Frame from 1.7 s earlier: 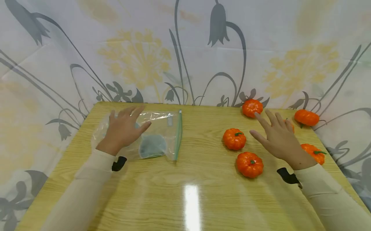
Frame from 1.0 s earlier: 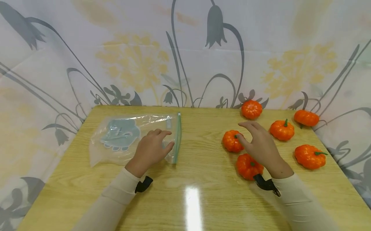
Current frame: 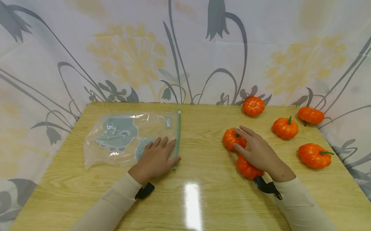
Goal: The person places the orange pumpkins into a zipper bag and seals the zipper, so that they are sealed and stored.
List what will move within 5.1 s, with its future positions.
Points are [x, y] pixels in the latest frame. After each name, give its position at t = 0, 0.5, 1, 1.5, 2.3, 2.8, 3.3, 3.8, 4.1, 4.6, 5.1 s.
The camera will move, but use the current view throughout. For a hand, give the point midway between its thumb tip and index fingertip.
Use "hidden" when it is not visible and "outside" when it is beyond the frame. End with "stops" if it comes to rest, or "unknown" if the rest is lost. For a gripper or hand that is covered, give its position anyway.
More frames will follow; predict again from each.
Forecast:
clear zipper bag with blue dinosaur print: [134, 139] [138, 139] [140, 140] [140, 141] [146, 139] [145, 141] [145, 141] [147, 140] [145, 144] [145, 146] [148, 146]
small orange pumpkin: [234, 140] [234, 140] [228, 143] [220, 144] [212, 147] [211, 147] [211, 146] [210, 146] [210, 146] stops
left hand: [180, 148] [184, 152] [185, 155] [185, 155] [184, 158] [184, 160] [184, 160] [185, 159] [187, 160] stops
right hand: [235, 137] [235, 141] [228, 144] [220, 146] [212, 150] [210, 148] [210, 148] stops

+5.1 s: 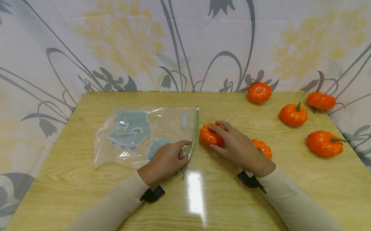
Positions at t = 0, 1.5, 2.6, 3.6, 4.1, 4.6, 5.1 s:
small orange pumpkin: [211, 135] [207, 137] [203, 139] [199, 139] [195, 138] [191, 138] [190, 137]
left hand: [191, 150] [196, 145] [199, 148] stops

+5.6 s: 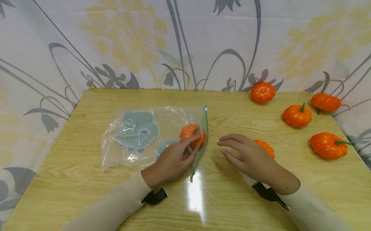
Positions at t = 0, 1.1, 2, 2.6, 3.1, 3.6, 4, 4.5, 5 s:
small orange pumpkin: [263, 150] [258, 154] [254, 152] [243, 149] [239, 147] [237, 148] [236, 148] [237, 145] [235, 144]
right hand: [221, 149] [242, 144] [245, 147] [237, 146] [234, 144] [232, 146] stops

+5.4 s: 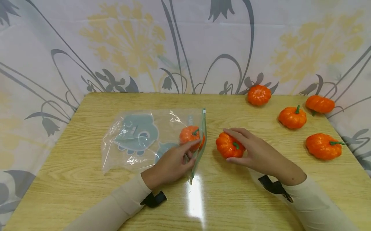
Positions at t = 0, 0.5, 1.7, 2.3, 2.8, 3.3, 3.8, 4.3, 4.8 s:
small orange pumpkin: [230, 145] [225, 146] [218, 133] [217, 134] [216, 135] [215, 137] [214, 138] [212, 139] [210, 139]
right hand: [225, 145] [222, 145] [214, 133] [214, 132] [214, 135] [212, 138] stops

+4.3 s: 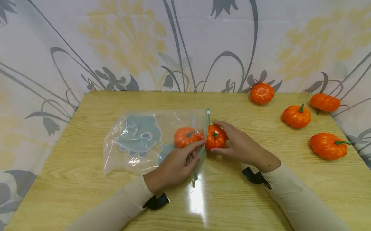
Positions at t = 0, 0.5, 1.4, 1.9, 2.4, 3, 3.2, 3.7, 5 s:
small orange pumpkin: [214, 138] [212, 139] [208, 139] [206, 138] [205, 138] [203, 138] [202, 139] [200, 139] [197, 139]

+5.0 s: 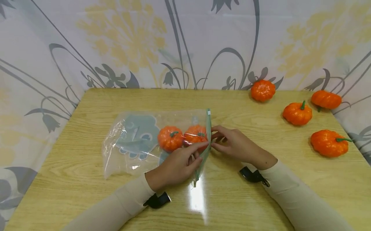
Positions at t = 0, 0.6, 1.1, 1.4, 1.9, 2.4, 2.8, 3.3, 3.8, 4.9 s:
right hand: [211, 139] [209, 141] [210, 140] [211, 138] [217, 132] [227, 125] [233, 121] [242, 116] [257, 108] [285, 98]

